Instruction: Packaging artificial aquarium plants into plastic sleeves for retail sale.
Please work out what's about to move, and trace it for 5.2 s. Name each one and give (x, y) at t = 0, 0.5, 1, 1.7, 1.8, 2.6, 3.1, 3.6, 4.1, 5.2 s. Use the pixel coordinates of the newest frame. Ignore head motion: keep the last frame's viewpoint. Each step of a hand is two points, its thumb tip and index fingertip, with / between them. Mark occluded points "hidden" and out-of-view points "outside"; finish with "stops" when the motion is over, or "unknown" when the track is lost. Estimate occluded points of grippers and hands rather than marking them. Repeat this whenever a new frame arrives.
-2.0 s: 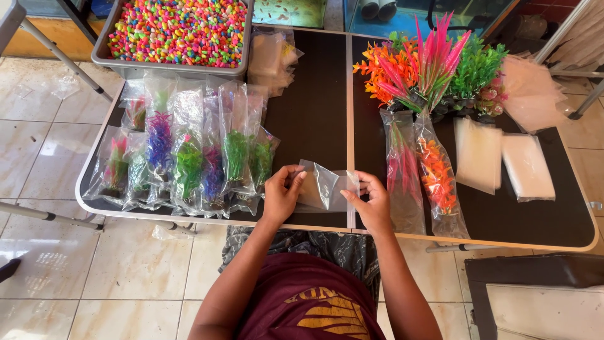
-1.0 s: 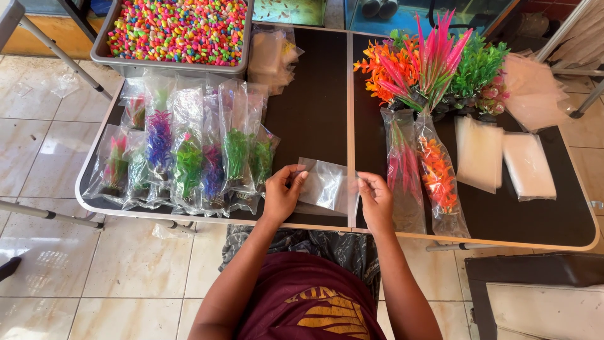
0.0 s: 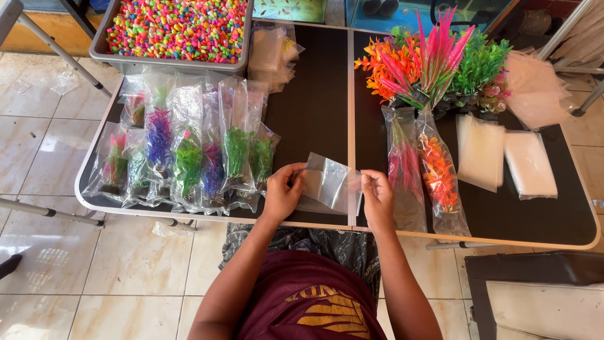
long clear plastic sleeve: (328, 183) (328, 183) (327, 183) (328, 184) (328, 183) (330, 182) (333, 181) (336, 180) (321, 169) (308, 153)
left hand: (300, 174)/(304, 166) (303, 173)/(304, 167) (303, 174)/(304, 166) (304, 174)/(305, 166) (304, 174)/(305, 166) (302, 172)/(305, 169) (303, 172)/(306, 171) (303, 174)/(309, 161) (304, 174)/(299, 161) (319, 193)/(315, 187)
right hand: (364, 177)/(362, 171) (359, 178)/(363, 169) (352, 182)/(360, 169) (354, 182)/(361, 170) (353, 182)/(360, 171) (368, 177)/(363, 173) (376, 174)/(368, 174) (383, 174)/(377, 173) (361, 183)/(385, 176) (333, 193)/(330, 182)

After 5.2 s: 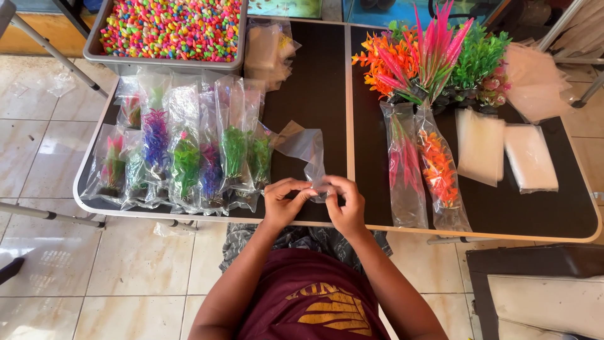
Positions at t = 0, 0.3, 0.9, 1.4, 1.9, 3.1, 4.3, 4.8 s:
long clear plastic sleeve: (306, 151) (308, 148) (306, 145) (322, 148) (293, 168) (292, 163) (286, 168) (284, 169)
left hand: (318, 190)/(313, 185) (318, 189)/(315, 186) (330, 200)/(327, 195) (329, 188)/(328, 170) (309, 176)/(296, 163) (302, 181)/(289, 157) (267, 168)/(270, 159) (260, 165)/(264, 162)
right hand: (332, 190)/(328, 179) (327, 192)/(315, 192) (322, 190)/(333, 165) (336, 184)/(340, 164) (323, 203)/(322, 176) (325, 203)/(332, 163) (322, 202)/(328, 164) (322, 202)/(327, 165)

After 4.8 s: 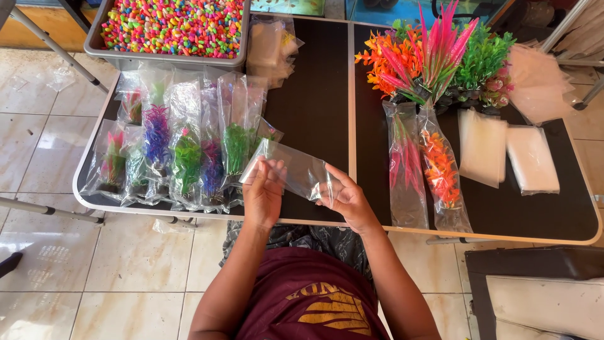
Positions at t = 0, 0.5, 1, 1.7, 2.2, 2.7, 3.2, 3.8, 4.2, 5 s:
long clear plastic sleeve: (285, 168) (282, 169) (279, 170) (272, 170) (265, 167) (263, 167) (260, 166) (256, 170) (247, 169) (245, 168)
left hand: (261, 164)/(265, 160) (260, 168)/(264, 165) (256, 168)/(255, 166) (241, 166)/(242, 167) (229, 162)/(230, 163) (230, 162)/(229, 163) (221, 160)/(223, 162) (207, 161)/(211, 164) (188, 161)/(192, 165) (159, 166)/(160, 164)

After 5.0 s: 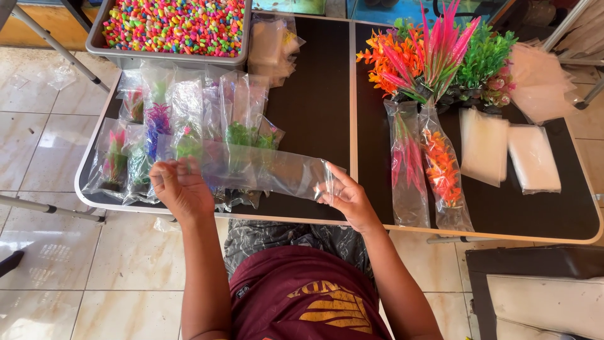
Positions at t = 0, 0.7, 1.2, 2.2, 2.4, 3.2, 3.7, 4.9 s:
long clear plastic sleeve: (245, 167) (252, 174) (252, 181) (250, 187) stops
left hand: (158, 165)/(160, 162) (336, 203)/(338, 171) (328, 213)/(327, 168) (324, 201)/(325, 172) stops
right hand: (325, 199)/(330, 163) (324, 200)/(328, 167) (326, 198)/(328, 169) (321, 197)/(319, 176) stops

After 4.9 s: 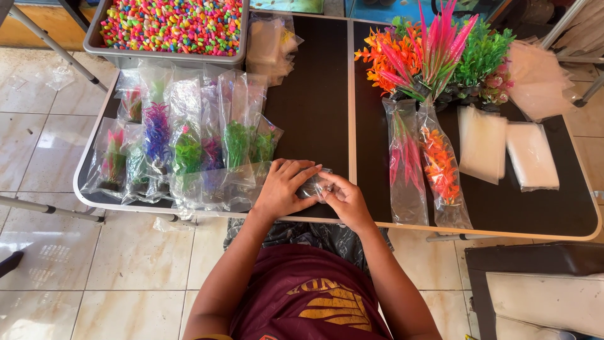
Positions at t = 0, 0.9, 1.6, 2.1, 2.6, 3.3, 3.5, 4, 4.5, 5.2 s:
long clear plastic sleeve: (248, 186) (251, 186) (251, 186) (249, 186) (254, 184) (254, 173) (255, 165) (254, 163) (242, 193) (249, 219)
green leafy artificial plant: (477, 61) (477, 61) (477, 61) (477, 61) (477, 61) (491, 59) (497, 57) (505, 60) (441, 133) (328, 165)
left hand: (324, 200)/(319, 170) (323, 197)/(319, 169) (322, 197)/(319, 169) (322, 197)/(319, 169) (325, 196)/(321, 167) (327, 198)/(324, 171) (327, 196)/(325, 169) (325, 195)/(325, 168) (326, 225)/(323, 179) (328, 206)/(314, 155)
right hand: (323, 194)/(320, 172) (323, 191)/(320, 173) (323, 191)/(321, 171) (325, 190)/(323, 171) (385, 154)/(388, 143) (472, 86)/(488, 71) (471, 86)/(491, 69) (504, 72)/(507, 83) (445, 145)/(453, 147) (339, 191)/(338, 188)

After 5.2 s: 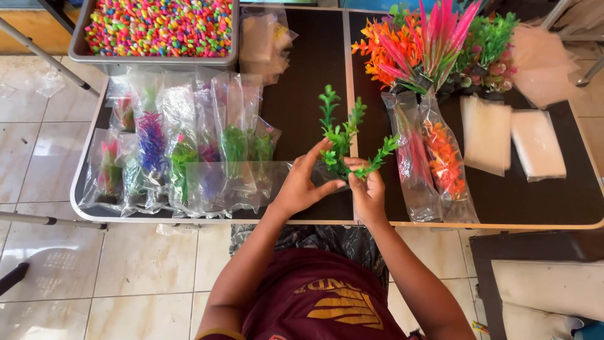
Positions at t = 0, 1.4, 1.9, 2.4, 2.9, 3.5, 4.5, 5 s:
long clear plastic sleeve: (264, 185) (264, 185) (264, 185) (264, 185) (264, 185) (264, 185) (264, 185) (292, 204)
green leafy artificial plant: (343, 144) (344, 155) (342, 157) (351, 160) (350, 178) (369, 188) (362, 185) (392, 178)
left hand: (342, 188)/(326, 137) (341, 173)/(328, 137) (343, 169)/(312, 132) (354, 192)/(320, 133) (352, 214)/(342, 149) (375, 211)/(376, 170) (385, 220)/(353, 228) (354, 203)/(321, 152)
right hand: (351, 173)/(350, 170) (340, 178)/(355, 153) (343, 180)/(349, 154) (332, 181)/(355, 150) (332, 189)/(351, 154) (336, 186)/(346, 162) (346, 180)/(348, 166) (364, 170)/(368, 161)

